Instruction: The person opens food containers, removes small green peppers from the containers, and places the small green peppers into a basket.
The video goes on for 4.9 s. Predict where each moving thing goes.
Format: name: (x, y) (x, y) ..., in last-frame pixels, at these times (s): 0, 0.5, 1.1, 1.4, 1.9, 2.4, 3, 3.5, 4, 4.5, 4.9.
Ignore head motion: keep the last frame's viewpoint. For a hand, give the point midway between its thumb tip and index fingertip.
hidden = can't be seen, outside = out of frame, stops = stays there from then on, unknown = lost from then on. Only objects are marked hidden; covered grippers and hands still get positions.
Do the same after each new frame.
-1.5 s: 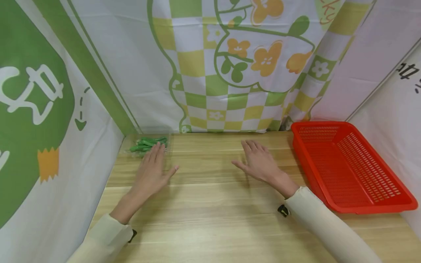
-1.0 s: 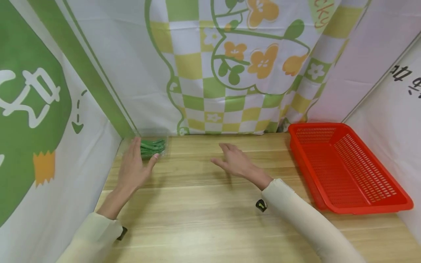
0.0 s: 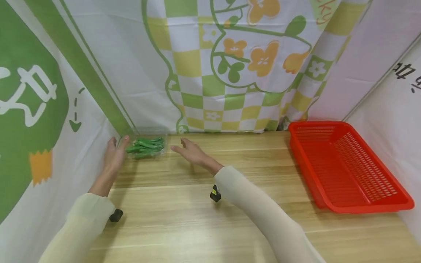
clear plastic clamshell container: (147, 145) (147, 145) (147, 145) (148, 145) (153, 145) (165, 147) (188, 152) (205, 161) (216, 170) (218, 173) (219, 176)
left hand: (116, 135) (116, 137) (126, 142) (126, 144) (131, 143) (140, 145) (163, 151) (180, 162) (191, 170) (194, 174) (195, 176)
right hand: (172, 141) (166, 140) (160, 143) (161, 143) (165, 142) (180, 144) (204, 151) (222, 161) (232, 170) (235, 174) (235, 177)

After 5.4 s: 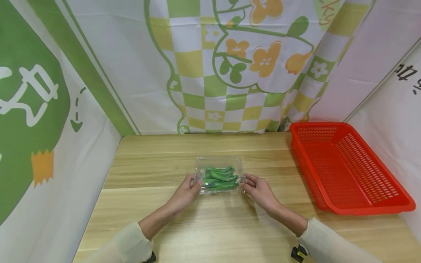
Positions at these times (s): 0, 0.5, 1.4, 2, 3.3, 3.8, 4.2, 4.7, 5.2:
left hand: (196, 178) (189, 176) (191, 191) stops
right hand: (236, 178) (236, 173) (207, 185) (198, 189) (194, 191) (192, 189) stops

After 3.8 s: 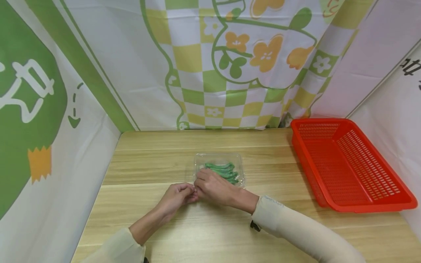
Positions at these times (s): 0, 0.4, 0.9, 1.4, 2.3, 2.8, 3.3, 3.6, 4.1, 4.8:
left hand: (190, 189) (191, 188) (191, 187) (191, 187) (190, 185) (173, 172) (180, 155) (198, 156) (223, 171) (238, 183)
right hand: (191, 186) (192, 186) (192, 185) (193, 183) (193, 181) (211, 169) (234, 164) (243, 166) (245, 179) (241, 185)

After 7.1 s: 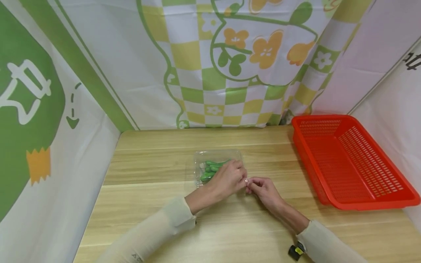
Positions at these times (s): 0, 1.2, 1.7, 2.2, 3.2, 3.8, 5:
left hand: (239, 179) (230, 174) (216, 162) (208, 146) (194, 134) (193, 136) (194, 144)

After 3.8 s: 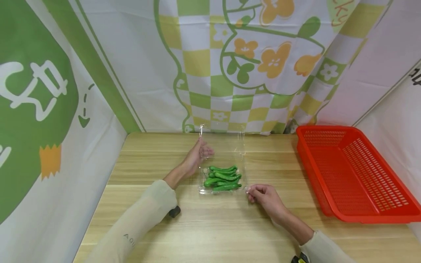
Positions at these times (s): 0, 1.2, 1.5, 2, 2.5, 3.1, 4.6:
left hand: (198, 140) (198, 148) (198, 150) (196, 153) (196, 156) (198, 159) (198, 161)
right hand: (241, 191) (240, 192) (240, 192) (245, 185) (243, 174) (228, 171) (215, 177)

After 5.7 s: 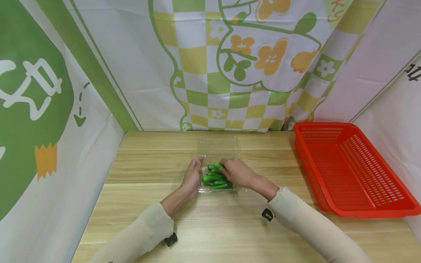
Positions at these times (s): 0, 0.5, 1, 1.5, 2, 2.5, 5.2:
small green pepper: (220, 167) (223, 158) (240, 144) (266, 125) (293, 113) (316, 113) hidden
right hand: (213, 169) (218, 163) (235, 150) (261, 132) (286, 121) (308, 121) unknown

